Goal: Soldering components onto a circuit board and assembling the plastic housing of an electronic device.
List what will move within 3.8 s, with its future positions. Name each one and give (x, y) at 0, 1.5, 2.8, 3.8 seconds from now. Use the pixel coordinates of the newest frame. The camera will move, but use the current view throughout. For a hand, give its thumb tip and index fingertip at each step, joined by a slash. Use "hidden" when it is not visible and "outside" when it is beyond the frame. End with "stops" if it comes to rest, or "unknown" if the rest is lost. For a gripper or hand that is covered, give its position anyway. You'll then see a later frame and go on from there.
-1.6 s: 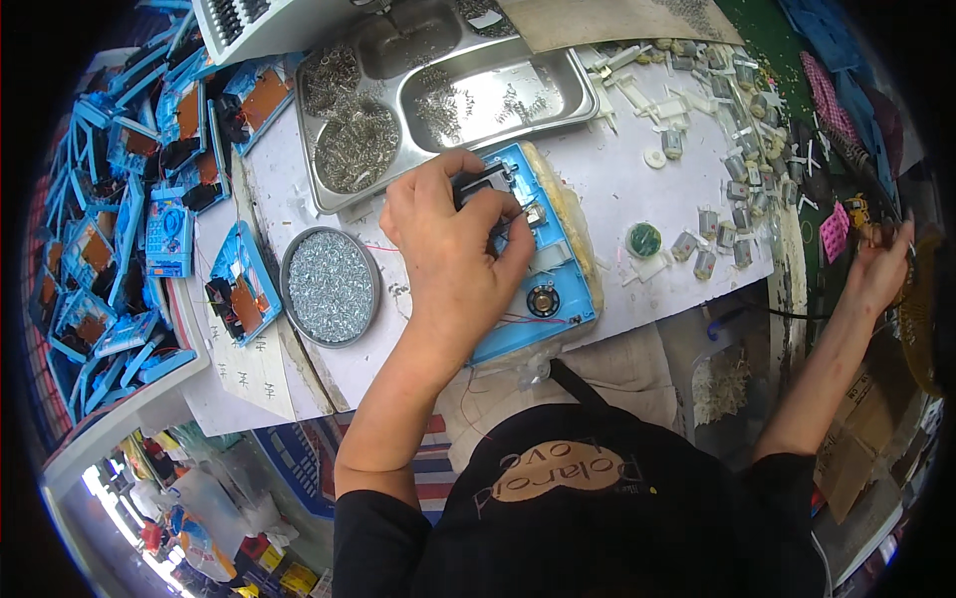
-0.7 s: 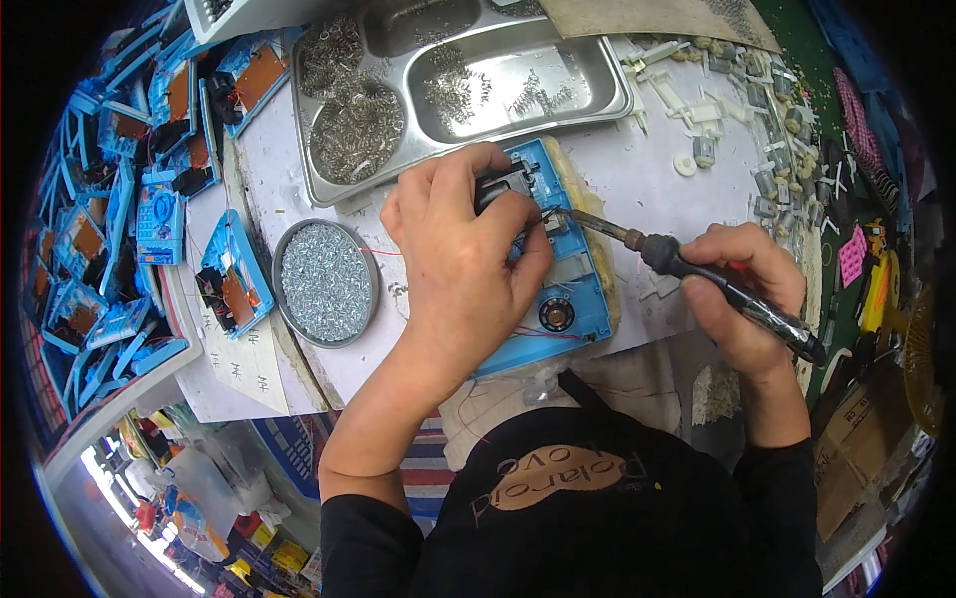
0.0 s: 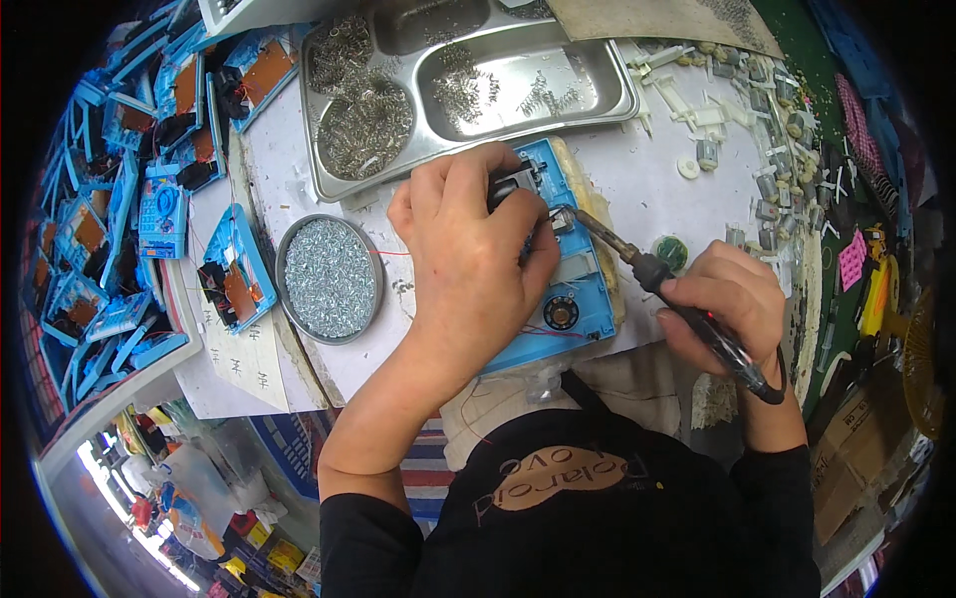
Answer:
black soldering iron: (672, 293) (688, 304) (688, 302) (716, 272)
left hand: (534, 233)/(533, 213) (541, 248)/(536, 236) (544, 243)/(537, 227) (391, 269)/(370, 236)
right hand: (662, 302)/(672, 283) (675, 318)/(691, 295) (676, 317)/(693, 290) (707, 295)/(726, 261)

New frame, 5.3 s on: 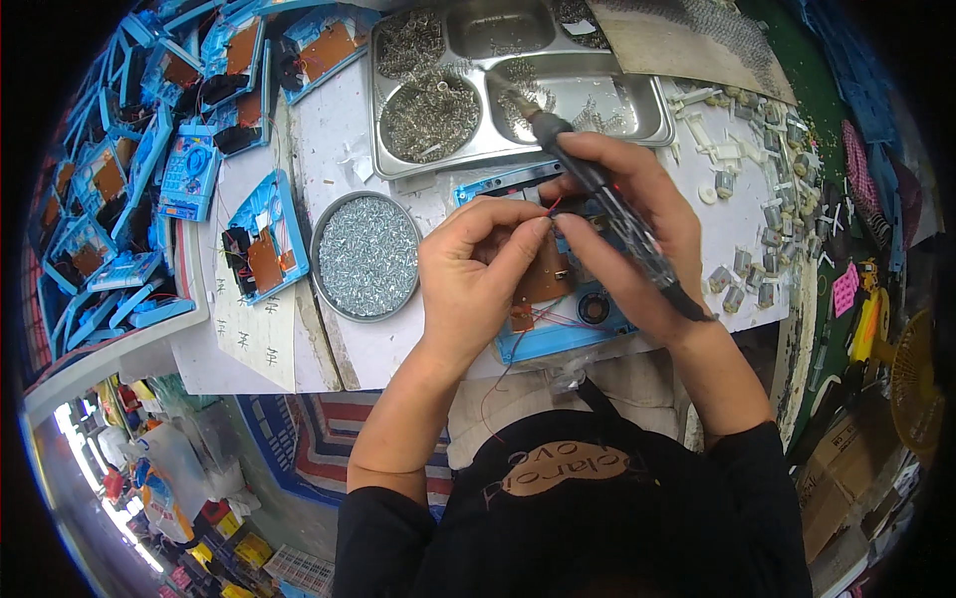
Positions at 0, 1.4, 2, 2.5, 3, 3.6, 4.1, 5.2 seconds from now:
black soldering iron: (589, 179) (579, 180) (706, 256) (654, 284) (651, 285) (668, 285) (664, 272) (654, 264)
short red wire: (554, 206) (542, 209) (540, 221) (536, 218) (536, 217) (533, 222) stops
right hand: (572, 220)/(568, 146) (565, 212)/(558, 147) (681, 274)/(707, 240) (642, 290)/(655, 269) (638, 291)/(642, 274) (657, 294)/(666, 271) (657, 285)/(662, 259) (648, 276)/(649, 248)

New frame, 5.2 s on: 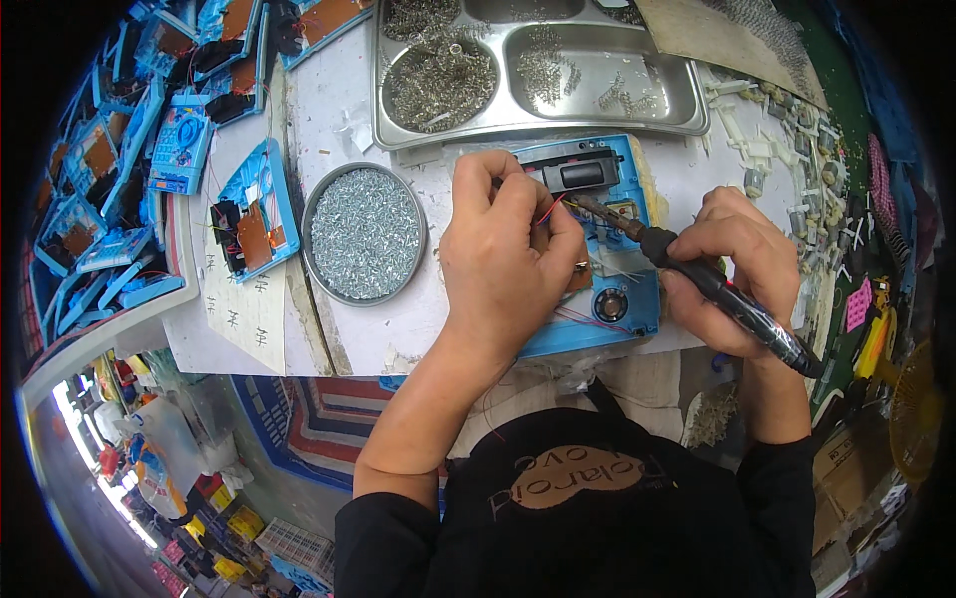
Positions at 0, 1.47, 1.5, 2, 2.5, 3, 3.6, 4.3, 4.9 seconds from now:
black soldering iron: (684, 265) (774, 249) (763, 253) (653, 232) (741, 342) (721, 340) (746, 346) (726, 351) (722, 347)
left hand: (556, 209)/(541, 208) (611, 276)/(626, 260) (612, 272)/(624, 257) (598, 264)/(594, 253) (586, 291)/(604, 277) (584, 292)/(602, 276) (582, 293)/(599, 278) (586, 295)/(606, 283) (584, 302)/(609, 284)
right hand: (675, 277)/(681, 248) (745, 287)/(771, 227) (726, 286)/(757, 225) (631, 254)/(643, 195) (732, 354)/(737, 333) (701, 345)/(704, 328) (733, 352)/(740, 335) (713, 352)/(716, 339) (696, 348)/(704, 327)

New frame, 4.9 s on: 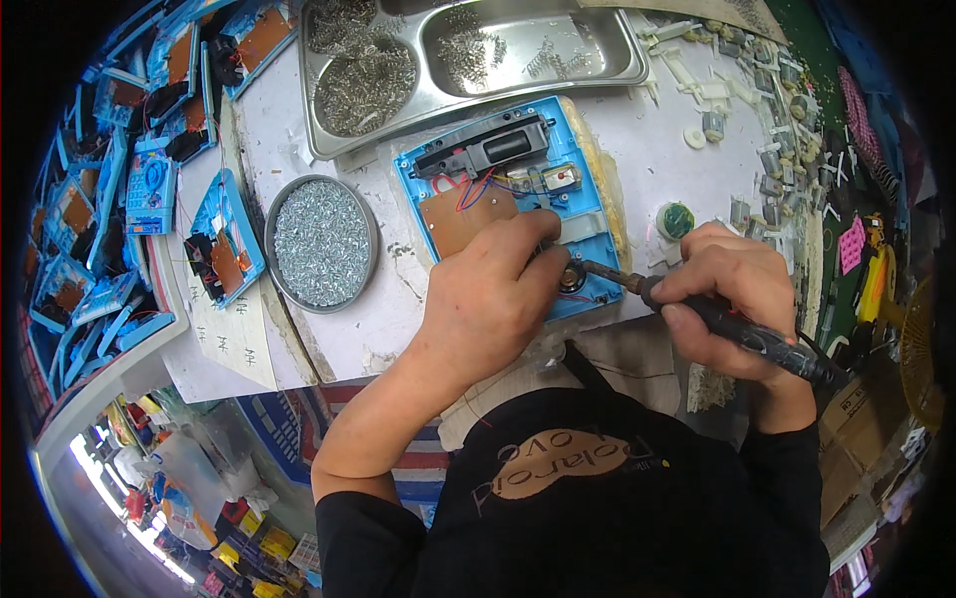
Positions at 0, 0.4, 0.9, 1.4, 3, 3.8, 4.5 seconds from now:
black soldering iron: (696, 305) (767, 301) (915, 323) (896, 263) (896, 263) (896, 263) hidden
left hand: (544, 276)/(564, 254) (543, 273)/(562, 256) (513, 273)/(533, 256) (511, 283)/(534, 256) (518, 227)/(539, 184) (512, 243)/(532, 200) (541, 213)/(538, 188)
right hand: (665, 310)/(668, 286) (762, 321)/(772, 278) (923, 308)/(923, 306) (894, 248)/(880, 220) (571, 178)/(582, 171) unknown

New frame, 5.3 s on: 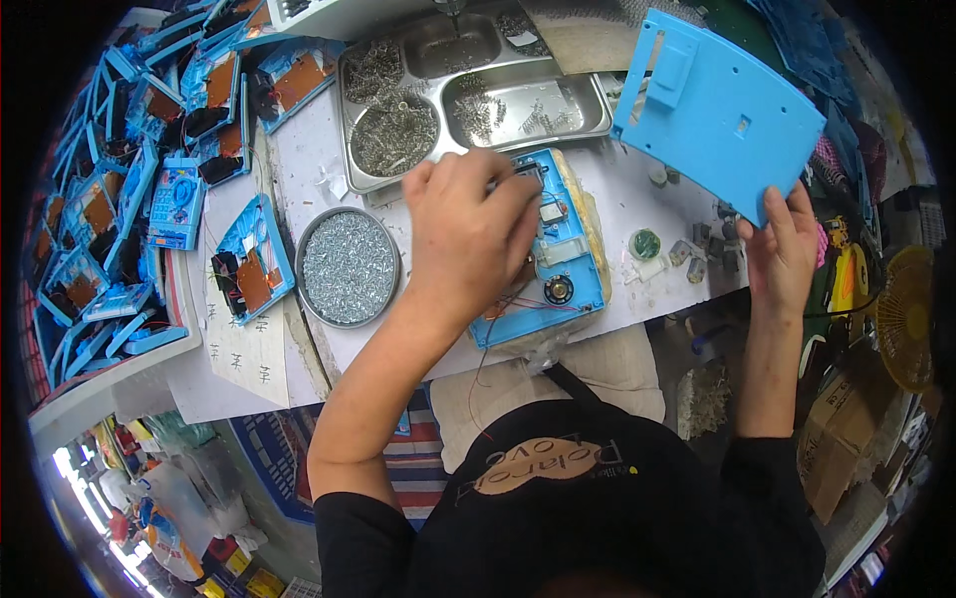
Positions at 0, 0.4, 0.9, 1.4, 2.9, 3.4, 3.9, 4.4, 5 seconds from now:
black soldering iron: hidden hidden hidden hidden (661, 239) (665, 248) (748, 241) (899, 283) (867, 236)
blue plastic back cover: (717, 115) (788, 120) (786, 84) (761, 82) stops
right hand: (771, 190)/(768, 165) (799, 151)/(801, 140) (790, 94)/(794, 87) (831, 203)/(828, 200) (628, 249)/(637, 221) (627, 254)/(637, 227) (735, 251)/(748, 225) (888, 263)/(890, 261) (769, 159)/(784, 139)

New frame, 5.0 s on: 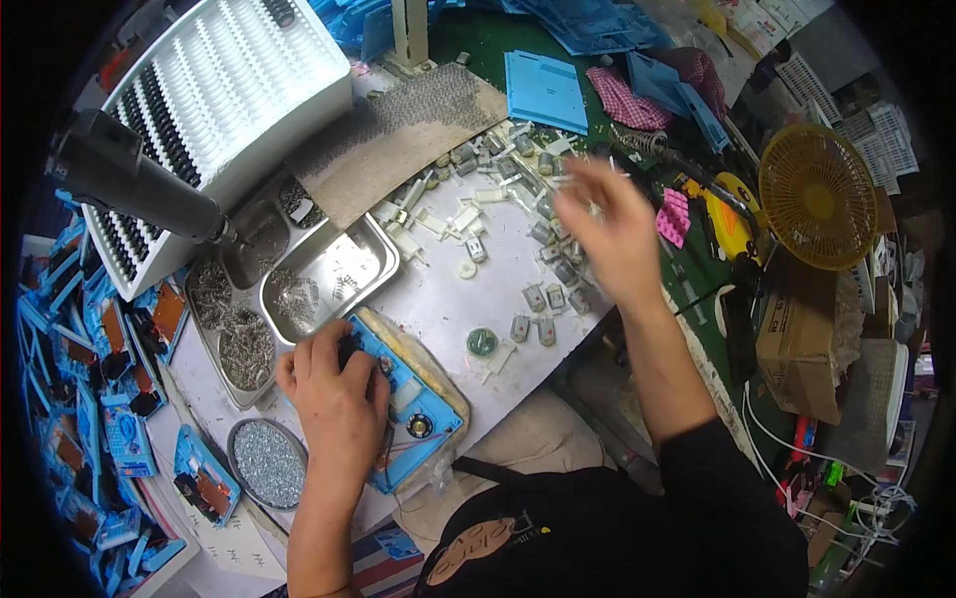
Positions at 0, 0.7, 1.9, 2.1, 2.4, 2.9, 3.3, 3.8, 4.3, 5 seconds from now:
blue plastic back cover: (545, 93) (551, 38) (381, 317) (253, 400) (354, 400) (370, 405) (364, 413) (364, 422) stops
left hand: (370, 378)/(366, 369) (381, 365)/(375, 361) (353, 398)/(328, 347) (260, 436)/(262, 380) (340, 427)/(277, 397) (361, 432)/(310, 400) (368, 447)/(318, 423) (294, 471)/(277, 461) (275, 464)/(272, 467) (309, 451)/(310, 456)
right hand: (563, 184)/(573, 148) (522, 55)/(574, 14) (411, 431)/(394, 248) (334, 378)/(293, 274) (431, 374)/(404, 321) (453, 389)/(425, 355) (445, 397)/(411, 374) (451, 395)/(414, 373) (278, 430)/(281, 427) (355, 312)/(353, 304)

